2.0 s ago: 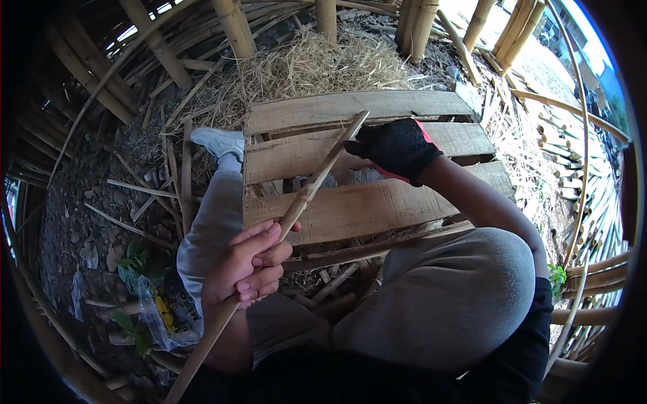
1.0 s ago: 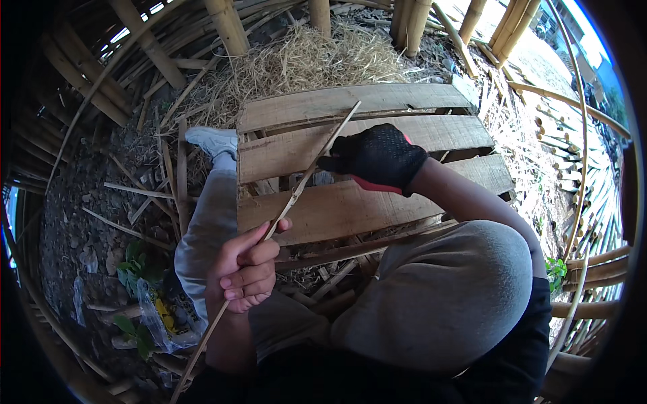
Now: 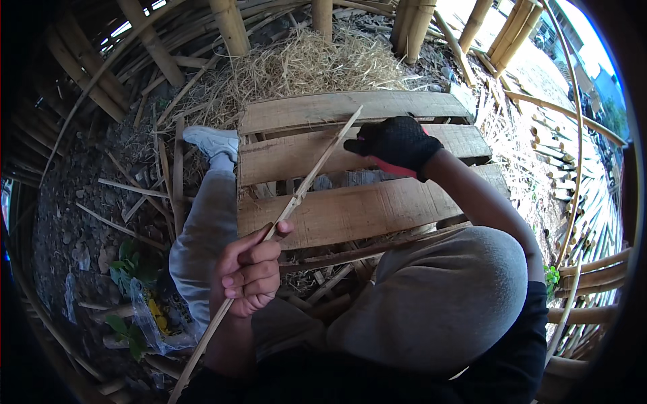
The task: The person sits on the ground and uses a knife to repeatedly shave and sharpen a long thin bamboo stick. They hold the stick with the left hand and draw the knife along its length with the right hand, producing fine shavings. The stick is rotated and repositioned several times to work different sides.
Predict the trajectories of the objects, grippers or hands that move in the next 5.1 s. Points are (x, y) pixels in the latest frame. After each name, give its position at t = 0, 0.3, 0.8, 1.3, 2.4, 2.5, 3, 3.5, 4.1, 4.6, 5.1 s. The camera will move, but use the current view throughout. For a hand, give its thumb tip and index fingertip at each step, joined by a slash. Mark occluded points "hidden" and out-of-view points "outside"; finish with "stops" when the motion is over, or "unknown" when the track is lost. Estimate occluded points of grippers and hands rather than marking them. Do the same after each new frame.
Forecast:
small knife with pink handle: (351, 138) (343, 151) (362, 119) (330, 168) (328, 158) (367, 117) (325, 163) (357, 119) (343, 146) (325, 157) (343, 143)
left hand: (263, 230)/(280, 227) (262, 229)/(277, 222) (263, 228)/(280, 226) (266, 229)/(279, 232) (267, 229)/(273, 232) (269, 225)/(275, 228) (262, 229)/(270, 233) (262, 228)/(270, 230) (263, 229)/(265, 230) (262, 229)/(263, 229) (266, 221)/(270, 223)
right hand: (353, 149)/(359, 145) (359, 162)/(347, 157) (366, 134)/(359, 127) (346, 170)/(339, 166) (340, 166)/(329, 158) (375, 130)/(359, 124) (344, 167)/(334, 161) (366, 130)/(354, 126) (353, 153)/(339, 149) (341, 162)/(336, 155) (348, 138)/(347, 126)

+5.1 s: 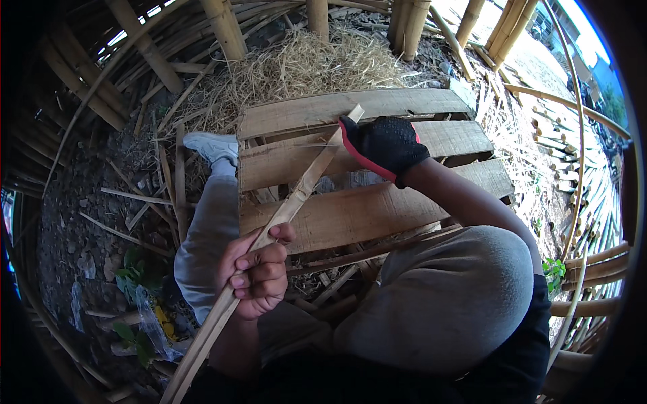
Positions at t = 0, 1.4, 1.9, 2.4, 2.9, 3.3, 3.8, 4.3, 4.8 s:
long thin bamboo stick: (261, 241) (262, 254) (223, 228) (217, 229) (209, 234) (214, 234) stops
small knife with pink handle: (340, 145) (384, 112) (361, 103) (339, 126) (350, 98) (342, 108) (333, 152) (338, 147) (357, 122)
left hand: (266, 228)/(270, 230) (267, 242)/(271, 247) (214, 226)/(222, 230) (207, 225)/(213, 230) (204, 226)/(210, 231) (210, 226)/(215, 231) (210, 229)/(216, 234) stops
right hand: (344, 141)/(343, 129) (383, 96)/(404, 117) (372, 115)/(365, 96) (366, 128)/(341, 115) (375, 107)/(351, 92) (368, 115)/(343, 105) (357, 155)/(330, 144) (371, 145)/(346, 136) (378, 130)/(358, 117)

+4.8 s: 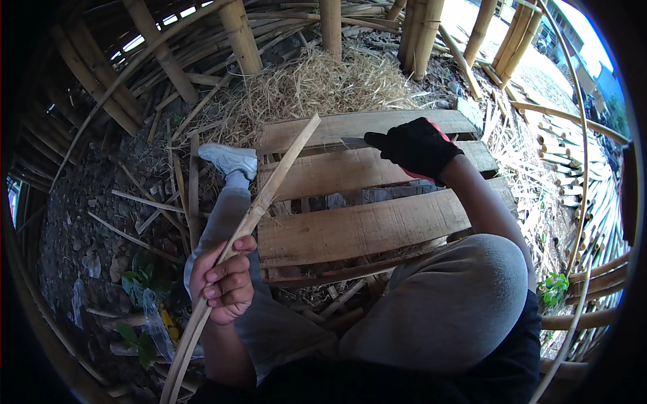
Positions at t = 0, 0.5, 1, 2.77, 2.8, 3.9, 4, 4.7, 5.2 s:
long thin bamboo stick: (231, 246) (238, 247) (232, 249) (278, 260) (278, 260) (278, 269) (279, 267) (271, 257) (272, 253)
small knife with pink handle: (369, 142) (362, 139) (348, 137) (348, 154) (341, 165) (357, 148) (337, 174) (331, 167) (356, 162)
left hand: (226, 239)/(233, 244) (233, 238)/(241, 243) (228, 240)/(234, 243) (285, 234)/(294, 242) (285, 234)/(294, 243) (288, 233)/(300, 249) (288, 235)/(300, 252) (282, 221)/(302, 239) (315, 201)/(325, 207)
right hand: (388, 151)/(370, 138) (384, 150)/(366, 136) (376, 137)/(351, 127) (351, 147)/(366, 164) (350, 148)/(365, 164) (359, 130)/(379, 152) (341, 151)/(362, 172) (339, 187)/(356, 171) (363, 172)/(361, 163)

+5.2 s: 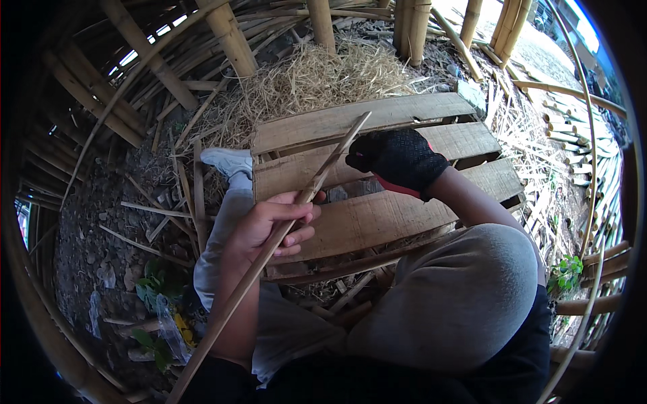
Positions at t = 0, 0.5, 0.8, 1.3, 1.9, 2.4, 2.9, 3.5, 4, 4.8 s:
long thin bamboo stick: (267, 250) (274, 249) (276, 248) (270, 255) (258, 261) (266, 267) stops
small knife with pink handle: (351, 154) (323, 173) (338, 166) (345, 145) (326, 173) (342, 151) (355, 133) (363, 111) (361, 130) (304, 194)
left hand: (306, 196)/(318, 202) (310, 181)/(321, 199) (305, 188)/(317, 207) (299, 201)/(306, 212) (284, 219)/(288, 222) (290, 226)/(292, 231) (283, 230)/(282, 234) (282, 233)/(282, 238) (277, 237)/(278, 245) (280, 229)/(283, 232)
right hand: (358, 163)/(356, 154) (351, 181)/(326, 177) (356, 178)/(336, 171) (357, 155)/(341, 151) (353, 183)/(331, 181) (352, 166)/(346, 159) (356, 139)/(369, 139) (366, 122)/(378, 118) (371, 135)/(381, 135) (319, 206)/(307, 201)

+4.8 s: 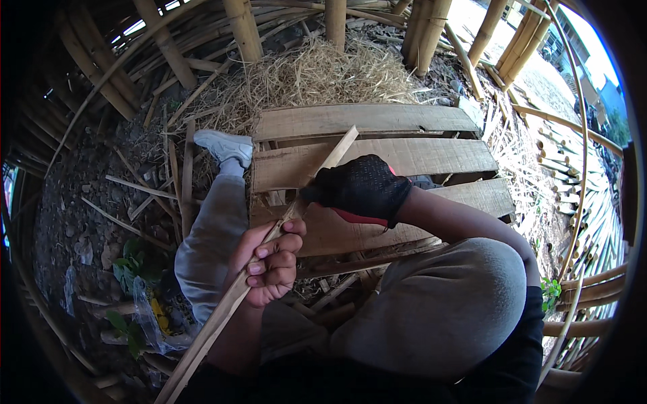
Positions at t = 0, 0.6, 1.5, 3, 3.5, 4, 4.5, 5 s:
long thin bamboo stick: (258, 259) (255, 260) (258, 258) (258, 255) (254, 251) (243, 253) (253, 248) (259, 255)
small knife with pink handle: (307, 188) (331, 165) (345, 152) (364, 130) (367, 126) (382, 118) (333, 143) (344, 138)
left hand: (280, 222)/(284, 225) (279, 216)/(283, 221) (282, 222)/(283, 226) (281, 226)/(283, 228) (273, 226)/(275, 230) (263, 225)/(265, 230) (272, 223)/(272, 228) (275, 227)/(286, 242)
right hand: (321, 202)/(309, 196) (344, 180)/(339, 170) (355, 164)/(346, 159) (367, 142)/(384, 141) (374, 131)/(392, 135) (384, 120)/(401, 125) (338, 146)/(353, 144) (350, 133)/(365, 146)

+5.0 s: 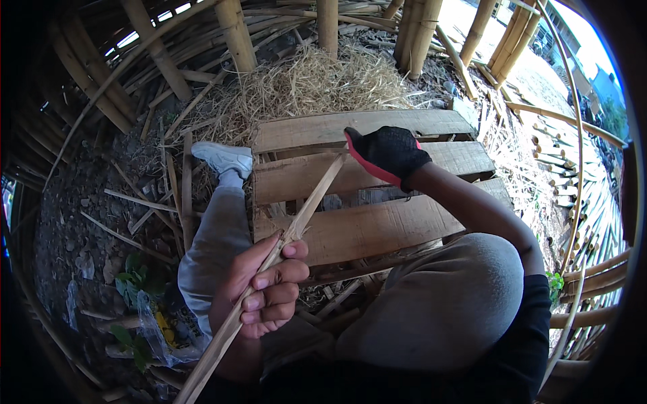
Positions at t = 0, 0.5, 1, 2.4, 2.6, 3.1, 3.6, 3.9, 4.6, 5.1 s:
long thin bamboo stick: (267, 267) (261, 253) (262, 292) (224, 267) (230, 268) (220, 267) (212, 266) (250, 266) (247, 269) (243, 268)
small knife with pink handle: (344, 146) (362, 110) (323, 187) (325, 167) (330, 166) (334, 173) (354, 158) (327, 189) (345, 166) (353, 160)
left hand: (281, 238)/(293, 253) (264, 227)/(279, 240) (315, 293)/(278, 245) (203, 222)/(239, 260) (209, 228)/(243, 266) (205, 223)/(237, 262) (187, 232)/(223, 270) (207, 250)/(249, 274) stops
right hand: (351, 141)/(365, 154) (358, 136)/(373, 118) (328, 206)/(325, 185) (342, 178)/(337, 172) (349, 179)/(339, 173) (346, 182)/(356, 175) (361, 169)/(369, 161) (345, 203)/(337, 197) (353, 176)/(362, 174) (357, 170)/(374, 173)

